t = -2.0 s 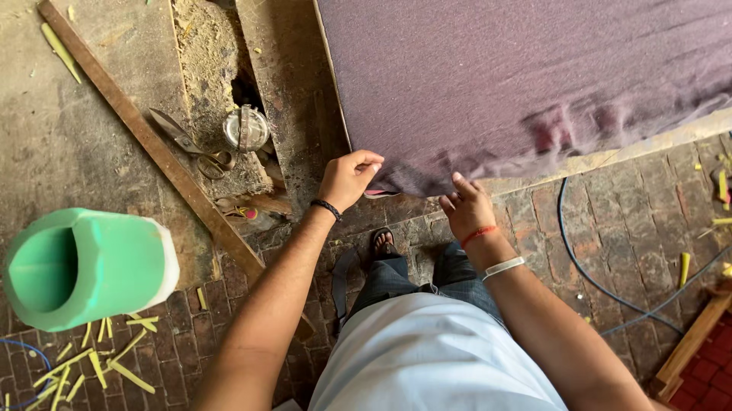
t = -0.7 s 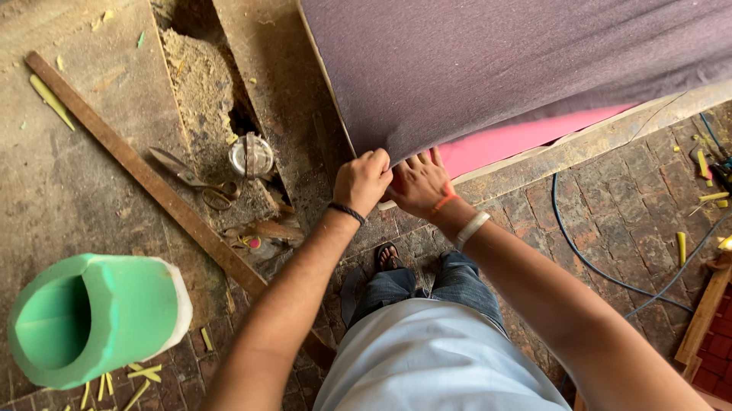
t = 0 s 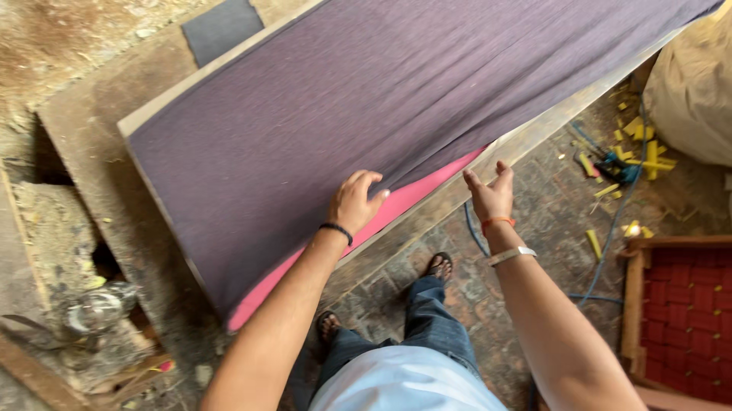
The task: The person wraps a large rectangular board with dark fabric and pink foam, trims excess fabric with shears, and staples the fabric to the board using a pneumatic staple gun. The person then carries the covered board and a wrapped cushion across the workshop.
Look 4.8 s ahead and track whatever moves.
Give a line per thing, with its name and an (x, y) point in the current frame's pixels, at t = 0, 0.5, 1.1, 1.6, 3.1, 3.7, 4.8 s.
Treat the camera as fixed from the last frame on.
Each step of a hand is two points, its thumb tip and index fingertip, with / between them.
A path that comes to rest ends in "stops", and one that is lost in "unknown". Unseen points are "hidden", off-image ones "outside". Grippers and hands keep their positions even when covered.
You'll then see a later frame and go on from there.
dark purple fabric cover: (417, 91) (410, 89) (413, 79) (383, 83) (431, 44) (386, 87) (386, 87)
left hand: (387, 192)/(379, 178) (420, 155)/(406, 146) (414, 123)/(406, 125) (416, 150)/(413, 143) (619, 1)/outside (452, 112)/(448, 107) (187, 328)/(183, 329)
right hand: (467, 170)/(496, 159) (545, 214)/(539, 216) (526, 162)/(522, 157) (466, 143)/(458, 129) outside (542, 50)/(539, 29) (183, 269)/(176, 268)

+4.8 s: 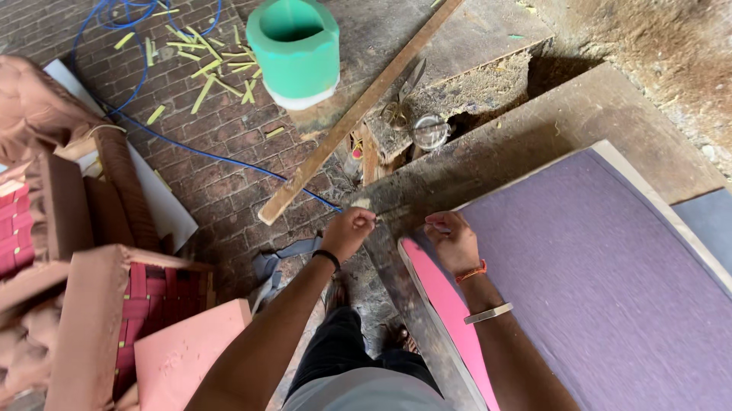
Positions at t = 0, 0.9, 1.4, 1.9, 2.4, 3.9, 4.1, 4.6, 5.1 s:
large metal shears: (403, 94) (387, 101) outside outside outside outside outside outside outside
left hand: (372, 223)/(372, 217) (389, 131)/(392, 116) outside outside outside outside outside outside outside
right hand: (429, 227)/(430, 219) (403, 286)/(410, 281) outside outside outside outside outside outside outside

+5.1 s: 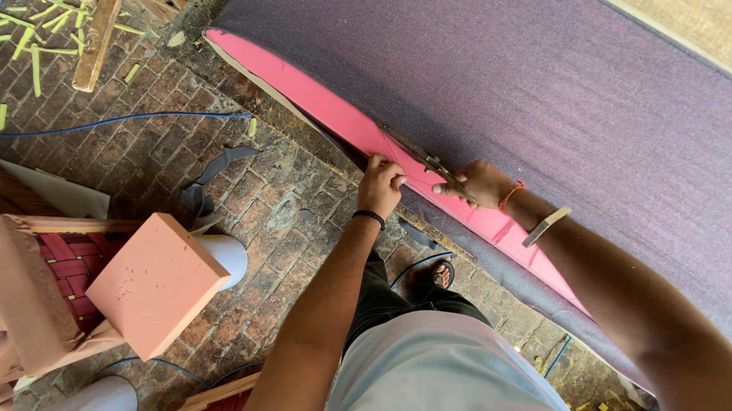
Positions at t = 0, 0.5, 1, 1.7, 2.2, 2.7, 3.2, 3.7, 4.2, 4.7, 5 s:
large metal shears: (432, 164) (430, 168) (555, 275) (536, 251) (525, 235) (508, 213) (533, 238) (611, 320) (640, 338) (635, 318) (599, 289)
left hand: (403, 175)/(400, 176) (411, 189)/(407, 187) (480, 227)/(457, 203) (467, 232)/(463, 231) (454, 207)/(438, 201) (451, 213)/(449, 213) (408, 284)/(403, 282) (519, 270)/(477, 235) (507, 273)/(514, 278) (483, 268)/(491, 271) (496, 216)/(484, 209)
right hand: (434, 190)/(455, 198) (438, 199)/(456, 208) (563, 313)/(575, 327) (550, 288)/(565, 294) (534, 264)/(551, 271) (518, 238)/(532, 244) (543, 268)/(561, 278) (615, 358)/(625, 373) (660, 382)/(673, 391) (651, 358)/(664, 361) (616, 328)/(623, 328)

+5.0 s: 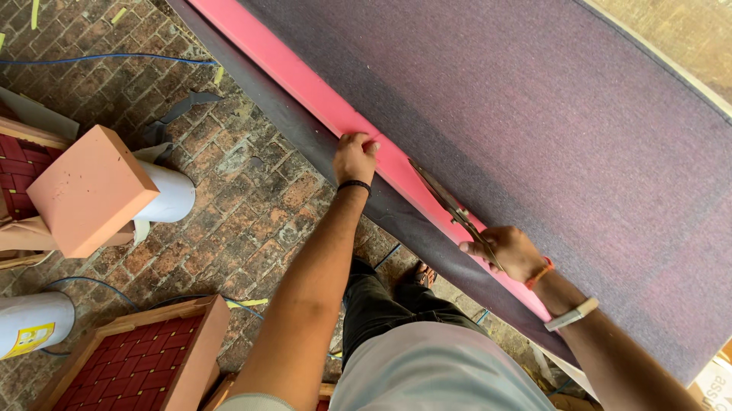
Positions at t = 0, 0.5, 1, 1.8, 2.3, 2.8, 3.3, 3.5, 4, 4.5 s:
dark purple fabric cover: (486, 91) (486, 91) (486, 91) (486, 91) (486, 91) (486, 91) (486, 91) (486, 91) (486, 91) (377, 80)
large metal shears: (457, 215) (425, 178) (420, 171) (271, 94) (215, 12) outside outside outside outside outside
left hand: (375, 139)/(367, 133) (367, 158)/(370, 160) (297, 183)/(299, 176) (116, 169)/(109, 179) (148, 56)/(134, 46) outside outside outside (174, 50)/(186, 46) (202, 65)/(216, 72)
right hand: (462, 248)/(476, 256) (428, 207)/(449, 218) (428, 201)/(445, 210) (296, 132)/(312, 147) (240, 57)/(255, 73) outside outside (180, 18)/(187, 24) (200, 72)/(209, 83) (203, 65)/(189, 73)

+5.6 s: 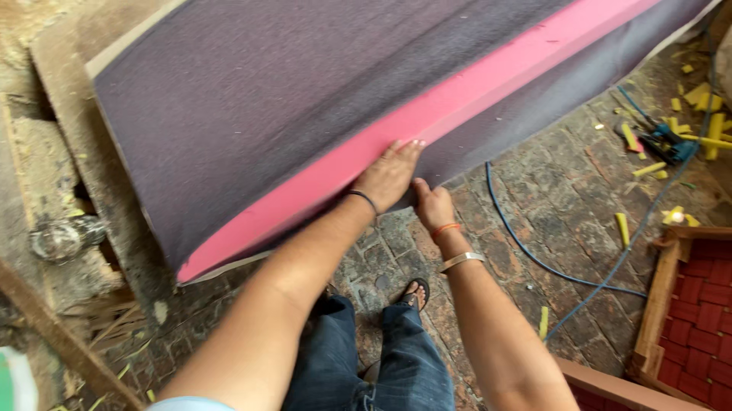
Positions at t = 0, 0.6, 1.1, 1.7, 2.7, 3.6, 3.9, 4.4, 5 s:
dark purple fabric cover: (366, 63) (379, 47) (411, 19) outside outside hidden hidden (409, 5) (409, 5)
blue pneumatic staple gun: (666, 144) (666, 144) (666, 144) (666, 144) (666, 144) (678, 150) (665, 156) (723, 137) outside
left hand: (406, 165)/(421, 140) (407, 186)/(425, 165) (526, 112)/(544, 89) (495, 126)/(511, 105) outside (681, 106)/(682, 102) (664, 95)/(662, 93) (704, 129)/(694, 136) outside
right hand: (414, 172)/(409, 196) (474, 156)/(467, 161) (549, 114)/(540, 142) (559, 109)/(550, 130) (716, 4)/(704, 37) (678, 144)/(673, 137) (664, 144)/(667, 135) outside outside

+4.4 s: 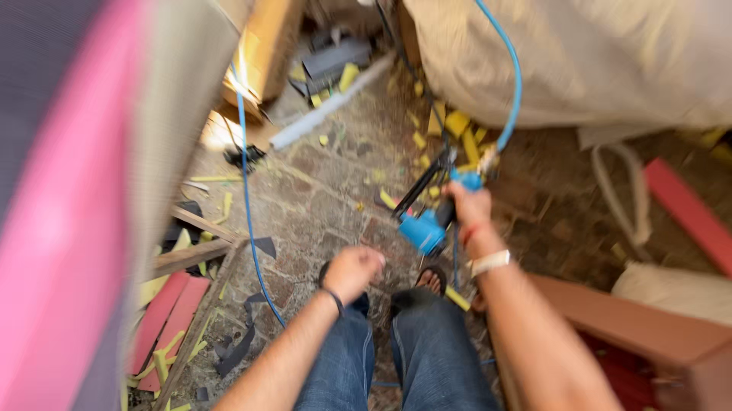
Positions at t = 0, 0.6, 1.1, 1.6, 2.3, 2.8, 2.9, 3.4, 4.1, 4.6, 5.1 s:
dark purple fabric cover: (34, 80) (34, 80) (34, 80) (34, 80) (34, 80) outside outside outside outside outside outside
blue pneumatic staple gun: (437, 205) (97, 323) outside outside outside stops
left hand: (385, 254)/(387, 255) (58, 332)/(96, 308) outside outside outside outside outside outside outside outside outside
right hand: (444, 184)/(449, 191) outside/(102, 356) outside outside outside outside outside outside outside outside outside

